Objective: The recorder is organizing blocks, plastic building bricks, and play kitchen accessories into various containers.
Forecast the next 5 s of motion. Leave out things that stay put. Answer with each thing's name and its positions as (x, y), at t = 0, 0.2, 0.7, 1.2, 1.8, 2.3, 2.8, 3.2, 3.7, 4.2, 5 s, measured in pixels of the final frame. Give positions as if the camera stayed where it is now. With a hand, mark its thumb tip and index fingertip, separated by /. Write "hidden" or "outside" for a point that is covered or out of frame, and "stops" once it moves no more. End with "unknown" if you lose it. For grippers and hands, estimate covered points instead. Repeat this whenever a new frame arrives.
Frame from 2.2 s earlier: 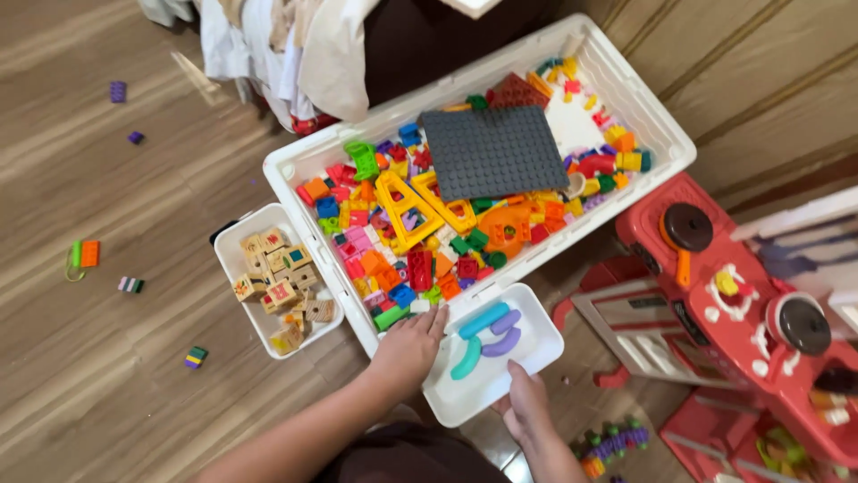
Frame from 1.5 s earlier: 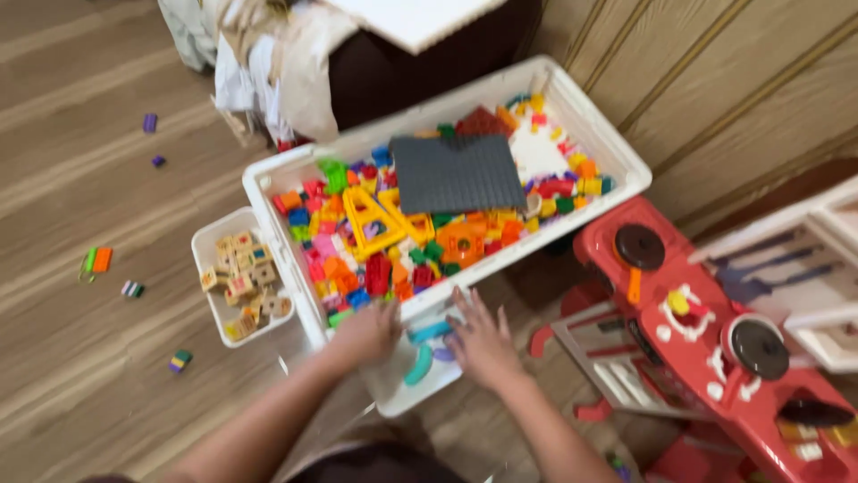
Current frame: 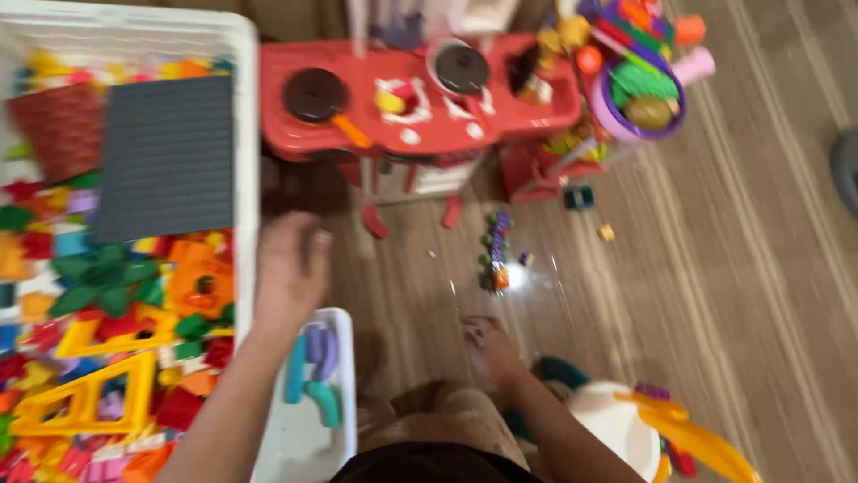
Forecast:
purple brick train with green wheels: (499, 250) (499, 250) (499, 250) (508, 238) (489, 250) (436, 269) (180, 271) (124, 257) (90, 261) stops
small purple and yellow brick: (526, 259) (526, 259) (526, 259) (526, 259) (521, 239) (445, 237) (180, 230) (277, 251) (356, 269) (371, 306) (376, 271)
left hand: (322, 239)/(307, 219) (439, 280)/(429, 260) (446, 282)/(435, 266) (447, 270)/(449, 257) (481, 280)/(482, 268) (439, 307)/(431, 292) (170, 368)/(142, 355) (74, 351)/outside (331, 299)/(324, 282) (387, 308)/(367, 297) (366, 240)/(364, 240)
right hand: (465, 335)/(464, 318) (508, 342)/(509, 325) (512, 277)/(516, 269) (502, 228)/(503, 222) (511, 246)/(515, 240) (461, 239)/(458, 229) (142, 277)/(123, 293) (75, 299)/(103, 285) (424, 259)/(424, 250) (473, 182)/(475, 168) (470, 253)/(471, 246)

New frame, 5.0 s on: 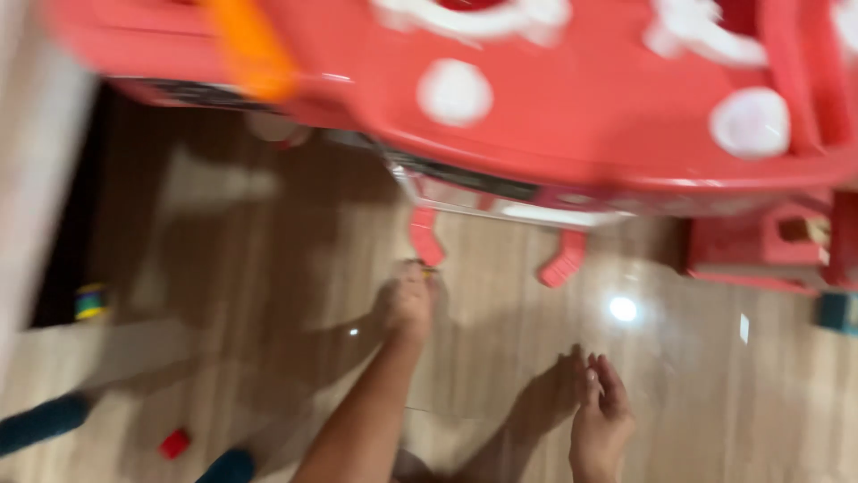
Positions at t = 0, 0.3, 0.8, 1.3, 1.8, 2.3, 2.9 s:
small purple and yellow brick: (383, 385) (379, 383) outside outside outside hidden hidden
tiny yellow piece: (428, 271) (363, 375) hidden hidden hidden hidden hidden
short purple piece: outside outside outside outside outside outside (586, 433)
left hand: (424, 272)/(423, 270) (365, 365)/(350, 348) unknown
right hand: (588, 374)/(593, 358) (451, 339)/(451, 306) outside (427, 423)/(437, 393) outside outside outside

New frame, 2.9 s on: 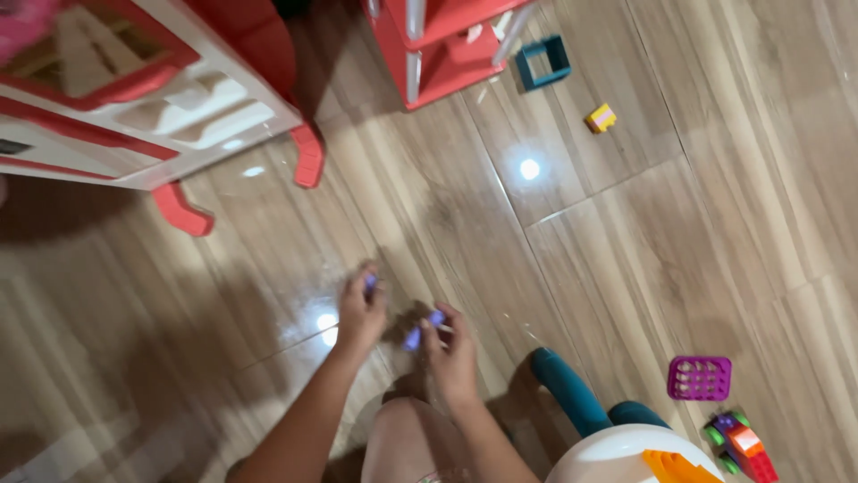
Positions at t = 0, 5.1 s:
left hand: (380, 283)/(376, 264) outside
right hand: (425, 326)/(434, 310) (289, 474)/(275, 450)

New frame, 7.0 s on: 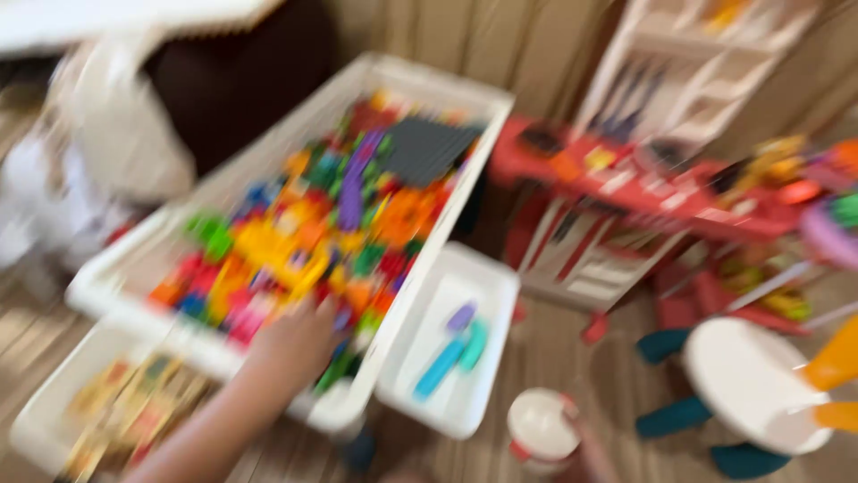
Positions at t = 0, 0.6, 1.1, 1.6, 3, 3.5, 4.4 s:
long curved purple piece: (341, 319) (467, 309) hidden hidden hidden hidden hidden
white toy pot with red handles: (543, 427) (644, 199) hidden hidden (618, 107) stops
small yellow toy piece: (599, 160) (599, 160) (600, 140) (601, 120) (584, 161) stops
multicolored brick slab: (857, 168) (857, 168) (857, 168) (857, 168) (840, 195) outside hidden
left hand: (338, 333)/(320, 306) (519, 255)/(495, 230) (620, 156)/(616, 133) (616, 120)/(611, 113) (659, 127)/(669, 109) (689, 120)/(680, 109) (692, 163)/(681, 144)
right hand: (567, 417)/(544, 407) (674, 203)/(661, 200) unknown

